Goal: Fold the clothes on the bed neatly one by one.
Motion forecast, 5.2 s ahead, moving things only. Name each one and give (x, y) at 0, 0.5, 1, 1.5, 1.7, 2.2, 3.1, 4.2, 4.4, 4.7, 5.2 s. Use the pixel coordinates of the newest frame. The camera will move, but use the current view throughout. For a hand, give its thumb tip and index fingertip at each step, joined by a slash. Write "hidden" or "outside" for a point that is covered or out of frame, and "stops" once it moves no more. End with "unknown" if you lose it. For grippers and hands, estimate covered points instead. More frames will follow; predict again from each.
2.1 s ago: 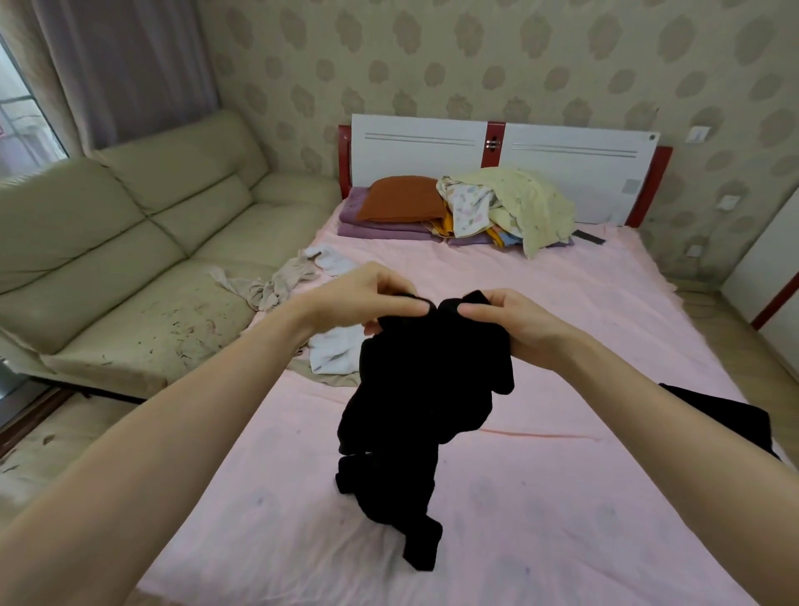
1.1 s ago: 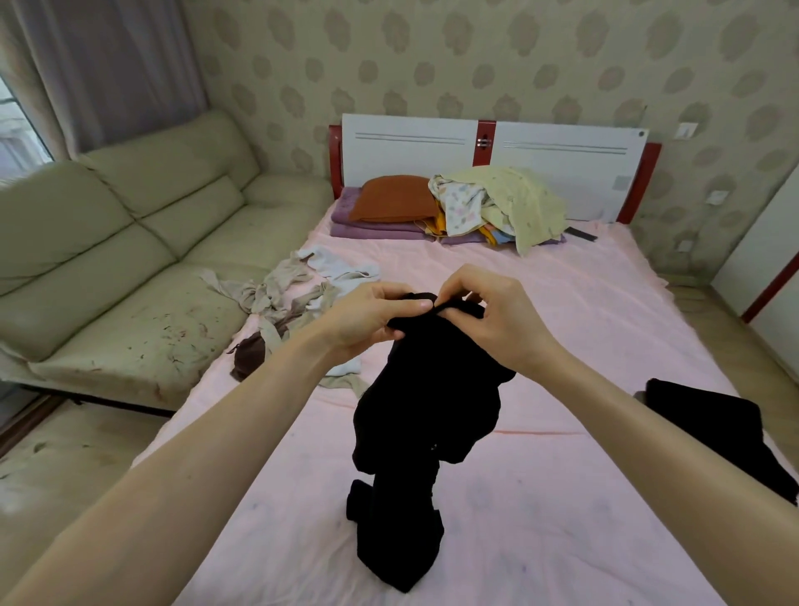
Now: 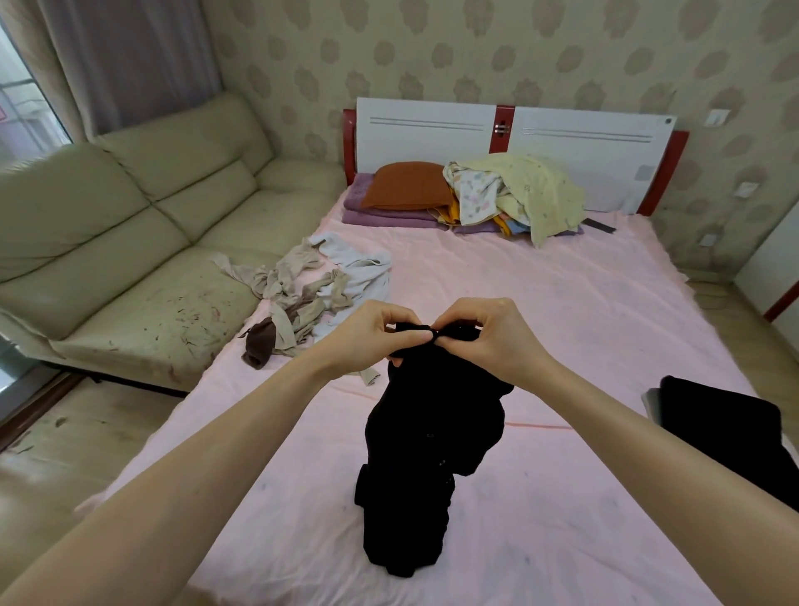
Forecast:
black button-up shirt: (418, 440) (414, 442) (416, 445) (419, 452) (423, 452) (432, 457) (461, 448) outside outside outside outside
left hand: (429, 332)/(426, 346) (432, 345)/(433, 320) (423, 332)/(432, 329) (419, 366)/(424, 368) (425, 357)/(431, 360) (431, 372)/(437, 363) (439, 324)/(439, 316) (463, 514)/(482, 518) (557, 567)/(612, 566) (667, 605)/(675, 561) (566, 515)/(564, 510)
right hand: (439, 335)/(431, 329) (444, 333)/(437, 327) (442, 336)/(433, 330) (434, 354)/(435, 352) (438, 348)/(440, 349) (451, 387)/(461, 377) (612, 337)/(597, 321) (744, 477)/(757, 507) (794, 520)/(786, 512) outside outside

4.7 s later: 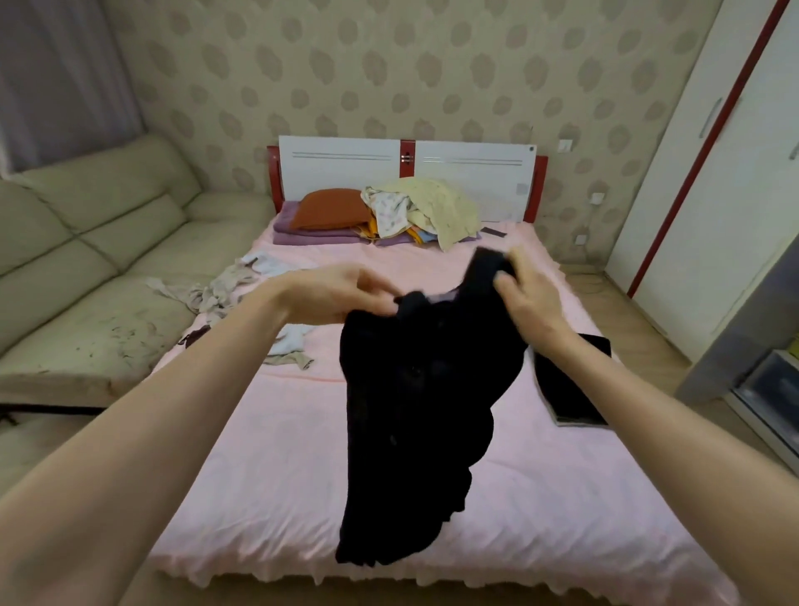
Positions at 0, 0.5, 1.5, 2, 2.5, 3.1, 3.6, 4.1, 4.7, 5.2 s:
black button-up shirt: (418, 406) (434, 426) (446, 451) (439, 474) (462, 463) (467, 532) (496, 560) (496, 603) (437, 430) (405, 415)
left hand: (397, 311)/(413, 309) (381, 319)/(382, 319) (379, 341)/(382, 350) (356, 367)/(345, 370) (362, 355)/(367, 349) (415, 500)/(415, 493) (406, 604)/(391, 579) (445, 485)/(435, 485) (348, 325)/(354, 327) (320, 252)/(327, 257)
right hand: (499, 277)/(501, 276) (505, 303)/(505, 308) (508, 318)/(502, 327) (498, 404)/(530, 403) (529, 372)/(538, 379) (532, 488)/(536, 494) (569, 559)/(580, 562) (524, 492)/(532, 497) (578, 326)/(570, 305) (487, 264)/(461, 251)

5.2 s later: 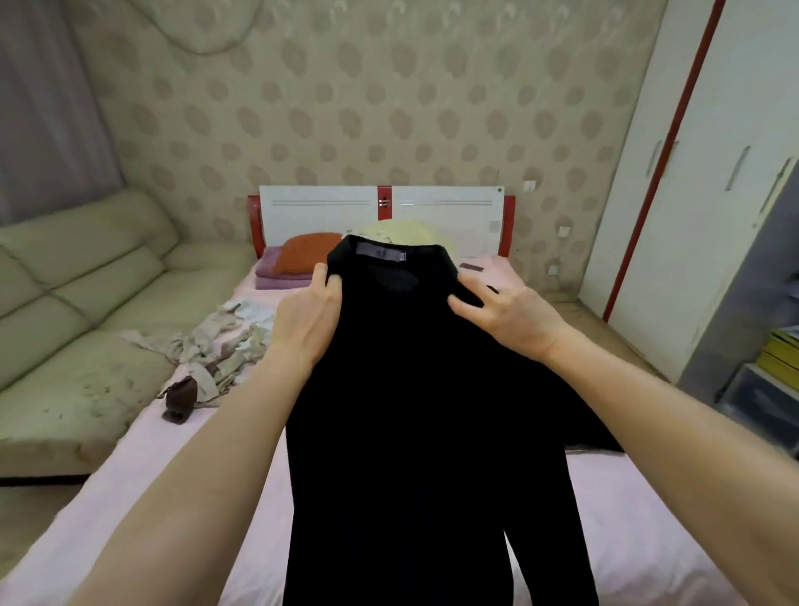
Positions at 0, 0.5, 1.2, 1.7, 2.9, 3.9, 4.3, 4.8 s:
black button-up shirt: (409, 450) (407, 416) (401, 424) (401, 434) (381, 450) stops
left hand: (319, 294)/(325, 298) (363, 352)/(362, 333) (383, 382)/(367, 363) (379, 382)/(365, 374) (354, 502)/(359, 478) (375, 508)/(376, 497) (365, 495)/(367, 497) (337, 484)/(339, 482)
right hand: (476, 298)/(451, 287) (457, 350)/(435, 328) (429, 377)/(411, 363) (422, 381)/(412, 365) (396, 479)/(397, 485) (391, 497)/(393, 487) (406, 506)/(405, 500) (402, 506)/(401, 496)

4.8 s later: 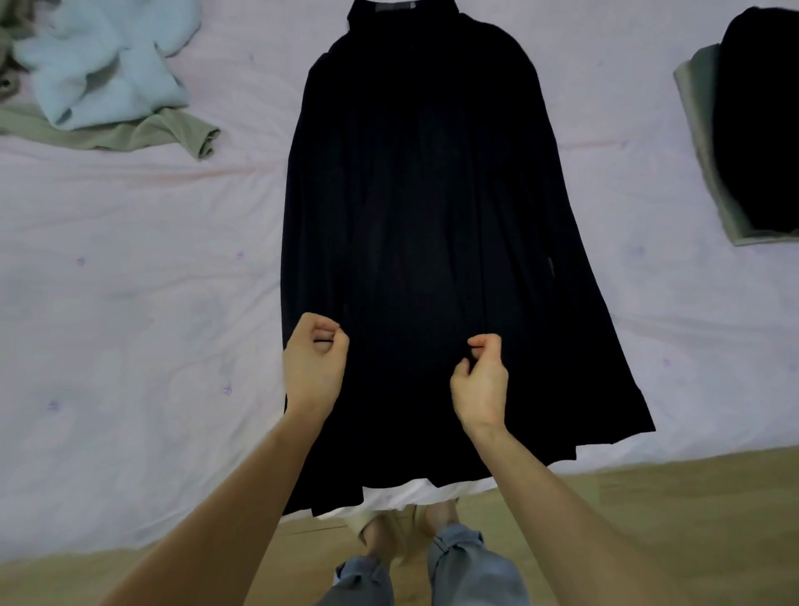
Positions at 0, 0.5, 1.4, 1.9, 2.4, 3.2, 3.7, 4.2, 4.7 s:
left hand: (336, 333)/(339, 329) (456, 326)/(454, 321) (439, 350)/(437, 342) (440, 347)/(442, 341) (448, 344)/(451, 342) (449, 320)/(447, 337) (451, 330)/(435, 316) (459, 328)/(443, 305) (406, 253)/(417, 250)
right hand: (468, 361)/(465, 341) (499, 342)/(528, 310) (472, 349)/(474, 342) (459, 347)/(464, 348) (457, 349)/(455, 342) (451, 351)/(447, 343) (465, 337)/(464, 329) (467, 334)/(463, 335) (479, 269)/(471, 270)

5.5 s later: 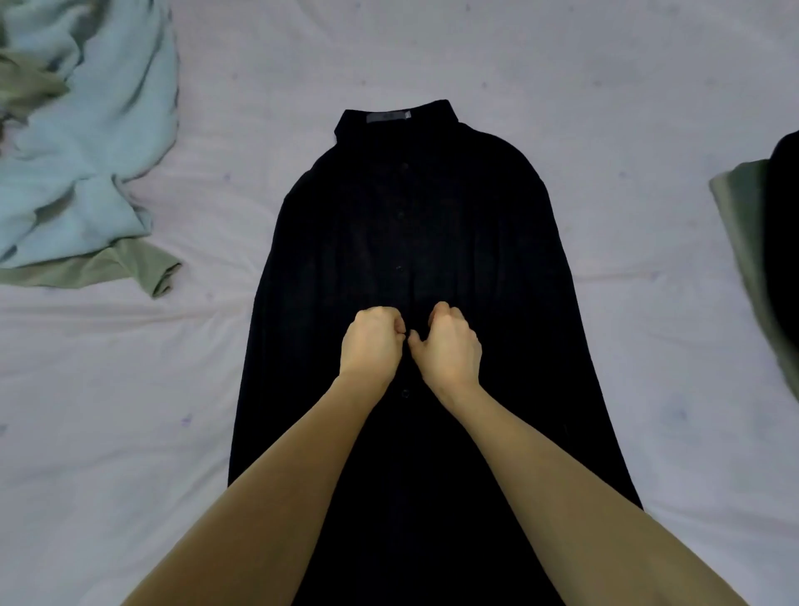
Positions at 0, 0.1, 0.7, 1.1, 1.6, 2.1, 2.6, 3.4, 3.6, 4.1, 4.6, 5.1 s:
black button-up shirt: (409, 387) (409, 387) (409, 385) (411, 384) (409, 382) (409, 377) (409, 372) (408, 373) (404, 372) (407, 334) (414, 308) (402, 324)
left hand: (395, 330)/(401, 330) (394, 332)/(398, 334) (414, 326)/(419, 325) (414, 325)/(419, 325) (414, 326)/(418, 325) (409, 319)/(404, 301) (413, 320)/(399, 301) (405, 300)/(405, 314) (383, 284)/(386, 281) (373, 166)/(383, 134) (380, 141)/(372, 140) (300, 220)/(281, 206)
right hand: (415, 327)/(432, 317) (423, 332)/(434, 318) (425, 323)/(432, 326) (426, 325)/(428, 324) (425, 322)/(422, 318) (421, 321)/(421, 318) (413, 328)/(411, 318) (409, 338)/(409, 333) (414, 324)/(413, 324) (413, 167)/(395, 148) (403, 140)/(404, 143) (374, 198)/(372, 186)

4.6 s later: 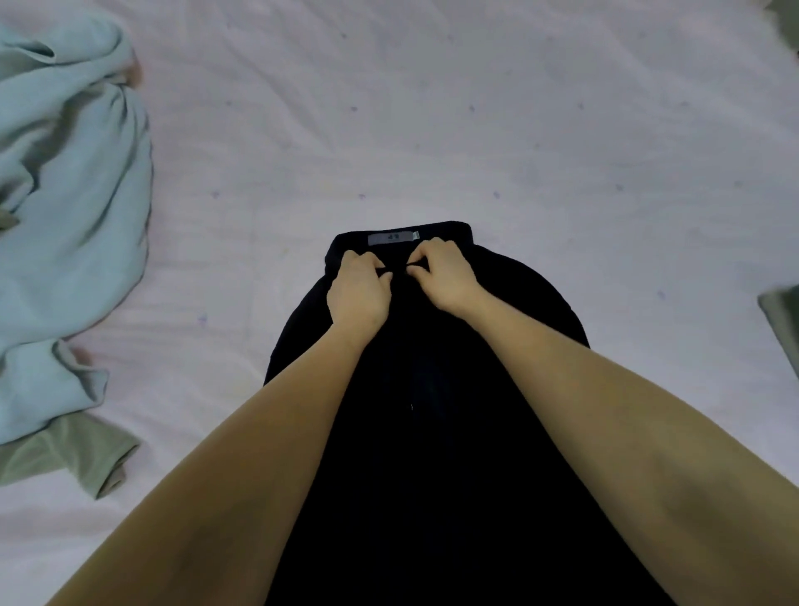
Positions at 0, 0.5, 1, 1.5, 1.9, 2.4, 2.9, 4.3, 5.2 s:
black button-up shirt: (437, 494) (429, 558) outside outside outside outside outside outside outside
left hand: (385, 269)/(376, 264) (292, 383)/(269, 362) outside outside outside outside outside outside outside
right hand: (411, 265)/(411, 265) (383, 353)/(378, 333) outside/(216, 541) (95, 495)/(89, 504) outside outside outside outside outside

